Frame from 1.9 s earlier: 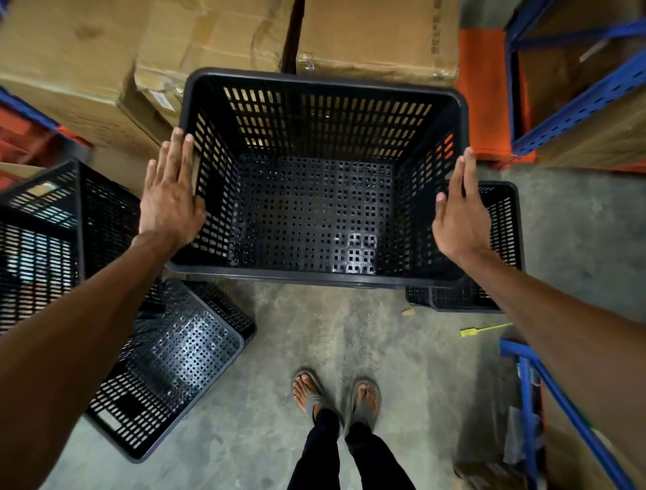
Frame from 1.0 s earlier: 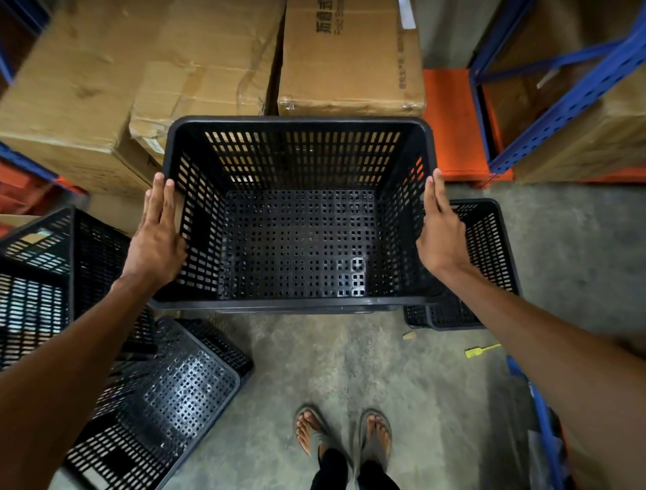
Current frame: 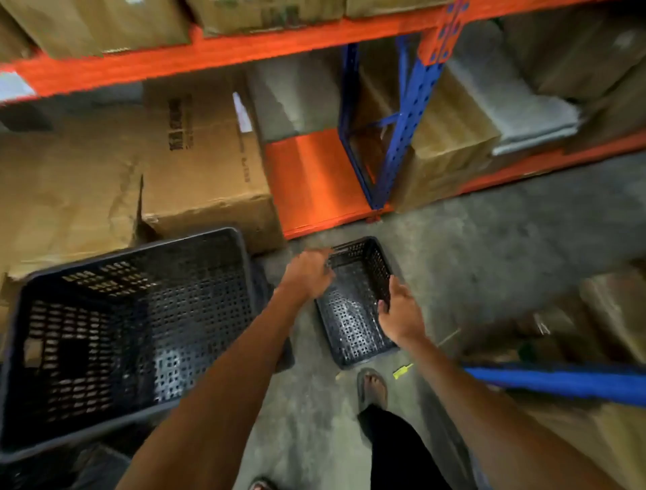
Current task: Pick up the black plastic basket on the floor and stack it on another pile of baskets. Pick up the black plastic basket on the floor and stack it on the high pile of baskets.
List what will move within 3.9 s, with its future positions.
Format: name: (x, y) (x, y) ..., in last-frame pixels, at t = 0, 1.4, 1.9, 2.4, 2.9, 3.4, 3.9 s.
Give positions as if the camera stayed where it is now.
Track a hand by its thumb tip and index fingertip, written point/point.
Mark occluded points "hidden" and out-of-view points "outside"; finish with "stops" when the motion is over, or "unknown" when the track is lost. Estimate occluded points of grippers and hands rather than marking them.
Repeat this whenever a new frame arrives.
black plastic basket: (355, 301) (377, 270) (417, 175) (224, 267) outside outside outside
right hand: (383, 302)/(396, 278) (437, 310)/(441, 323) (585, 176)/(600, 176) outside (182, 189)/(180, 111) (188, 227)/(190, 166) (192, 235)/(192, 184)

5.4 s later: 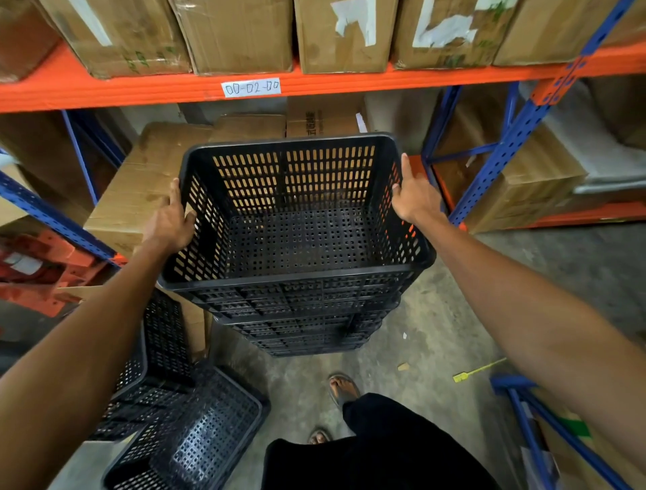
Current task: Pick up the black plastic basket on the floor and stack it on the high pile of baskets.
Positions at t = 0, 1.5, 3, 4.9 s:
black plastic basket: (298, 227) (302, 294) stops
black plastic basket: (151, 364) (151, 364) (117, 361) outside
left hand: (194, 212)/(175, 176) outside (88, 400)/(56, 437) unknown
right hand: (397, 184)/(408, 153) (89, 243)/(104, 198) (102, 302)/(91, 285) outside

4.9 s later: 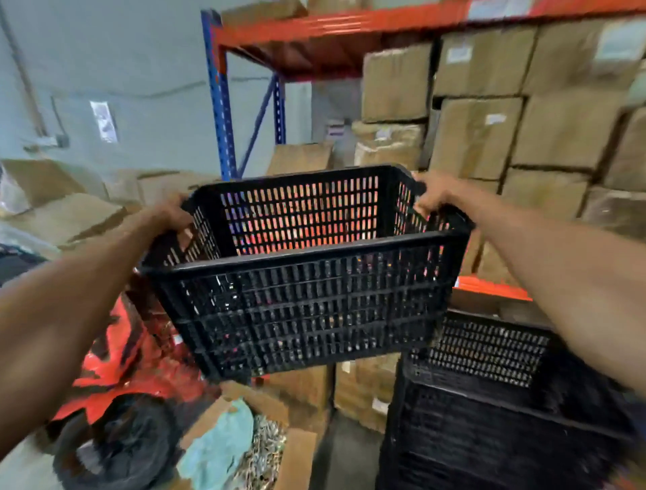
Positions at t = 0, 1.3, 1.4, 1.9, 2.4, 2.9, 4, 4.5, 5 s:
black plastic basket: (308, 268) (535, 305) (529, 310) (536, 319) (542, 327) (544, 324) (537, 322) (531, 339) (531, 339)
left hand: (189, 225)/(191, 218) (438, 249)/(434, 246) (436, 252)/(430, 249) (439, 265)/(430, 265) (434, 272)/(428, 260) (438, 271)/(432, 263) (442, 272)/(432, 245) (415, 256)/(403, 238) (210, 387)/(207, 385)
right hand: (424, 212)/(416, 189) outside outside (645, 311)/(645, 283) outside outside outside (544, 257)/(552, 249) (289, 369)/(295, 349)

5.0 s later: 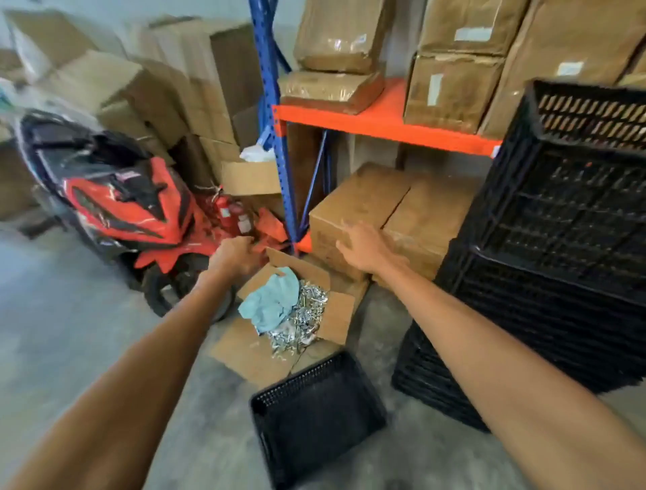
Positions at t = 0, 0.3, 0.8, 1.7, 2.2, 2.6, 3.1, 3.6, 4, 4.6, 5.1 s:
black plastic basket: (318, 416) (318, 416) (314, 411) (275, 348) (245, 186) (362, 15) outside outside outside outside outside
left hand: (260, 248)/(256, 247) (254, 390)/(250, 386) (272, 454)/(261, 459) (180, 356)/(174, 361) (40, 98)/(53, 64) outside outside outside outside outside outside
right hand: (341, 236)/(346, 218) (329, 354)/(331, 346) (357, 394)/(370, 380) (360, 306)/(369, 289) (425, 122)/(428, 104) outside outside outside outside outside outside

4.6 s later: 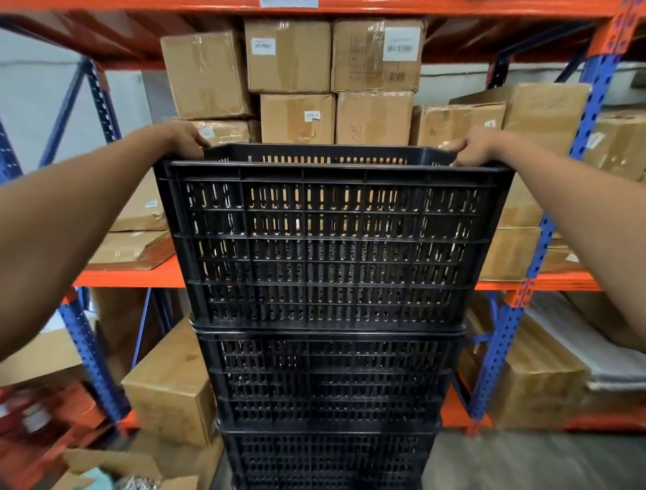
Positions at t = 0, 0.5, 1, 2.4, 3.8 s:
black plastic basket: (331, 240) (341, 236) (348, 237) (338, 237) (334, 245)
left hand: (201, 157)/(210, 144) (207, 160)/(214, 152) (213, 167)/(218, 159) (210, 160)/(217, 152) (226, 171)/(226, 166)
right hand: (449, 168)/(451, 155) (451, 170)/(456, 156) (456, 158)/(459, 146) (452, 170)/(456, 157) (436, 166)/(444, 164)

